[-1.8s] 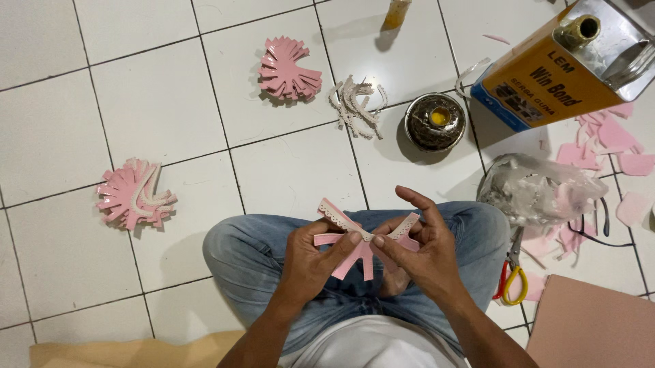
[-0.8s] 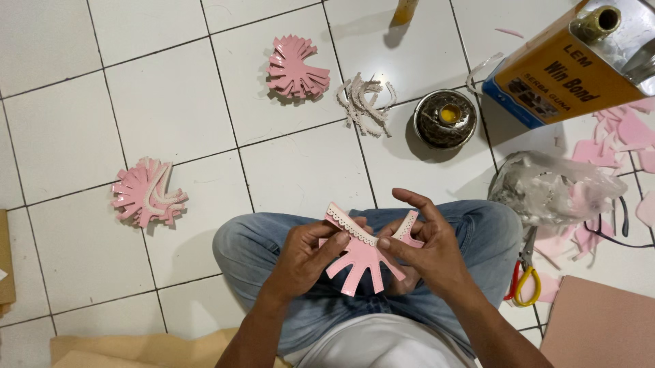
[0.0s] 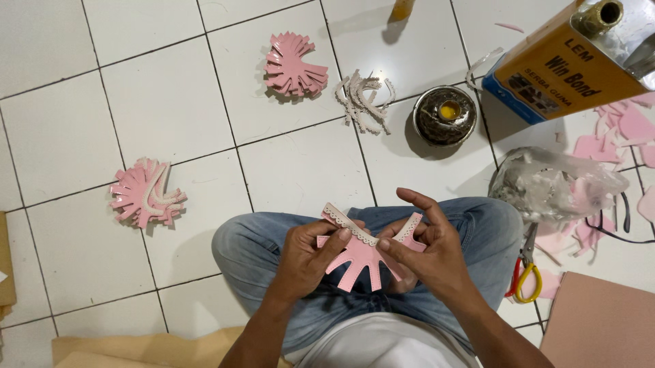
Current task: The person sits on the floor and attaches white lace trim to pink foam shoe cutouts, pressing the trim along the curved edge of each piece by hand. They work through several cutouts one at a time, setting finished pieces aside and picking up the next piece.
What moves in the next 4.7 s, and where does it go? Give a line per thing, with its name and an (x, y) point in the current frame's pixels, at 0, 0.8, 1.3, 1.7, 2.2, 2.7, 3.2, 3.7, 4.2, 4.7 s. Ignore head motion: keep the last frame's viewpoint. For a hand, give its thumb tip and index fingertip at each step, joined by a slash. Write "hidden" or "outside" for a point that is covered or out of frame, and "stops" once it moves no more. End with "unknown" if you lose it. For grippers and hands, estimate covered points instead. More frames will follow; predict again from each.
left hand: (346, 233)/(359, 229) (341, 230)/(350, 227) (334, 222)/(344, 215) (331, 222)/(341, 222) (328, 218)/(335, 219) (326, 227)/(331, 226) (324, 222)/(333, 231) (357, 257)/(356, 248) (364, 262)/(364, 255) (364, 265)/(361, 257)
right hand: (383, 244)/(399, 194) (382, 246)/(401, 197) (383, 248)/(398, 199) (378, 247)/(391, 200) (379, 247)/(391, 198) (378, 255)/(395, 204) (376, 256)/(392, 205) (377, 262)/(398, 208) (385, 263)/(405, 209) (399, 260)/(430, 197)

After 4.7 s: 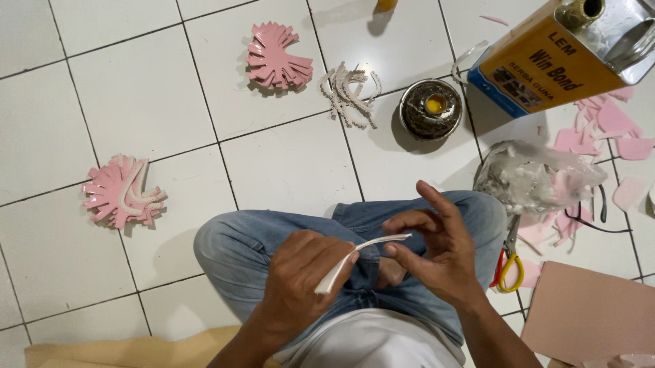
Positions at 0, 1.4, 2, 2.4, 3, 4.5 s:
pink foam cutout with white lace trim: (354, 250) (341, 233) (347, 234) (346, 224) (353, 225) (346, 215)
left hand: (354, 255)/(351, 248) (342, 236)/(346, 238) (347, 238)/(345, 238) (335, 227)/(341, 221) (362, 244)/(359, 251) (328, 226)/(348, 229)
right hand: (389, 250)/(419, 185) (392, 249)/(395, 198) (383, 253)/(388, 200) (393, 245)/(402, 198) (373, 221)/(392, 170) (404, 241)/(417, 175)

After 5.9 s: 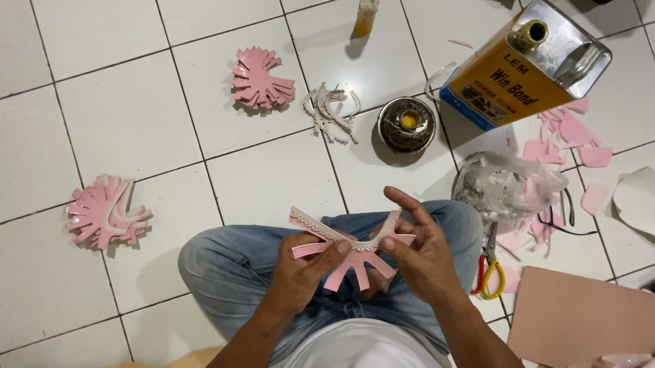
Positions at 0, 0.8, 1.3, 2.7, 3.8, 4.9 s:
pink foam cutout with white lace trim: (355, 256) (354, 267) (349, 253) (117, 212) stops
plain pink foam cutout: (259, 79) (259, 79) (259, 79) (259, 79) (259, 79) (298, 202)
left hand: (344, 246)/(351, 248) (345, 256)/(352, 258) (299, 225)/(307, 211) (85, 237)/(77, 238) (294, 163)/(298, 165) (294, 196)/(300, 195)
right hand: (385, 243)/(388, 194) (388, 226)/(398, 176) (381, 235)/(398, 180) (372, 188)/(380, 153) (308, 92)/(320, 55) (350, 209)/(354, 167)

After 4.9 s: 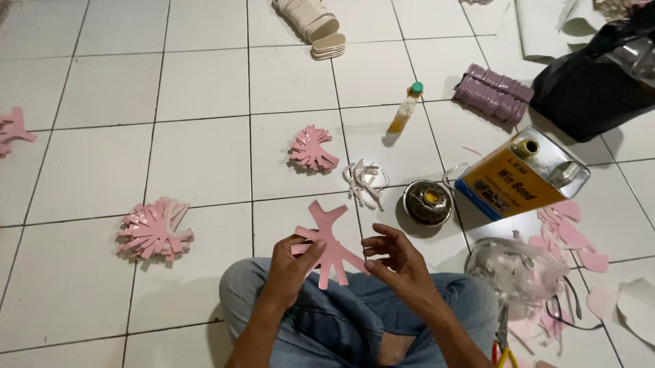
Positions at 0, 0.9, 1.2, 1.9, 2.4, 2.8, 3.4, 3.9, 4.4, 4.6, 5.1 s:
plain pink foam cutout: (329, 244) (351, 293) (373, 280) (354, 272) (370, 263) (377, 260) (380, 267) (380, 274) (380, 276) (375, 276) (377, 265)
left hand: (321, 244)/(326, 245) (338, 273)/(346, 267) (358, 259)/(366, 262) (338, 253)/(347, 253) (353, 244)/(360, 248) (363, 242)/(373, 244) (366, 248)/(375, 257) (364, 252)/(368, 270) (363, 251)/(368, 272) (362, 251)/(362, 273) (370, 267)/(365, 233)
right hand: (369, 263)/(375, 229) (440, 246)/(451, 225) (423, 221)/(435, 198) (420, 222)/(430, 210) (426, 225)/(431, 213) (402, 251)/(393, 225) (400, 256)/(391, 232) (400, 261)/(390, 239) (398, 276)/(383, 253) (401, 282)/(390, 261) (386, 276)/(394, 243)

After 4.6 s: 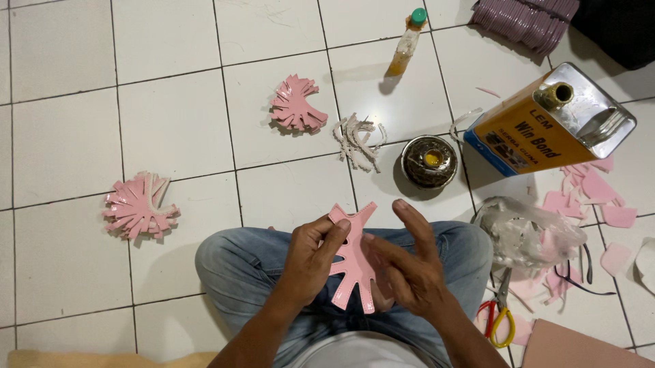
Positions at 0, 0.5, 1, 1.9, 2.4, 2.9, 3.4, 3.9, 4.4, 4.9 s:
plain pink foam cutout: (355, 257) (355, 247) (358, 255) (350, 266) (348, 221) (325, 203) (322, 208) (334, 204) (350, 206) (355, 215)
left hand: (345, 224)/(347, 245) (353, 243)/(347, 204) (353, 252)/(344, 199) (348, 256)/(350, 205) (316, 226)/(293, 180) (327, 231)/(316, 204) (326, 232)/(316, 203) (337, 232)/(327, 200) (352, 234)/(340, 194) (357, 242)/(348, 201)
right hand: (388, 255)/(374, 237) (375, 246)/(384, 210) (385, 248)/(364, 225) (385, 274)/(365, 256) (377, 248)/(398, 207) (422, 178)/(441, 157) (417, 174)/(433, 157) (421, 180)/(435, 164) (392, 225)/(380, 203) (385, 231)/(372, 205)

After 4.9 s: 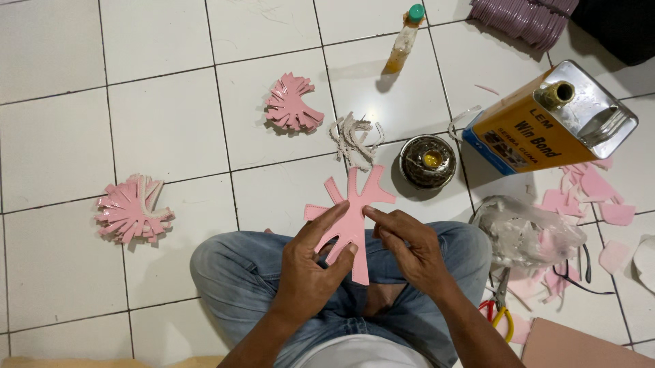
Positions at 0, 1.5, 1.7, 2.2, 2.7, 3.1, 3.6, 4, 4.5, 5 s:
plain pink foam cutout: (352, 219) (340, 216) (337, 208) (343, 209) (337, 208) (330, 202) (329, 202) (343, 216) (310, 185) (314, 204)
left hand: (355, 247)/(346, 204) (345, 245)/(334, 198) (348, 248)/(326, 193) (348, 260)/(345, 208) (341, 254)/(337, 203) (337, 250)/(331, 200) (336, 251)/(329, 198) (345, 268)/(345, 213) (334, 239)/(314, 190) (356, 267)/(319, 210)
right hand: (384, 234)/(370, 208) (366, 283)/(369, 241) (360, 274)/(374, 226) (380, 252)/(355, 227) (378, 277)/(354, 254) (386, 290)/(359, 271) (380, 279)/(357, 257) (378, 251)/(356, 226) (364, 281)/(365, 240) (348, 236)/(372, 194)

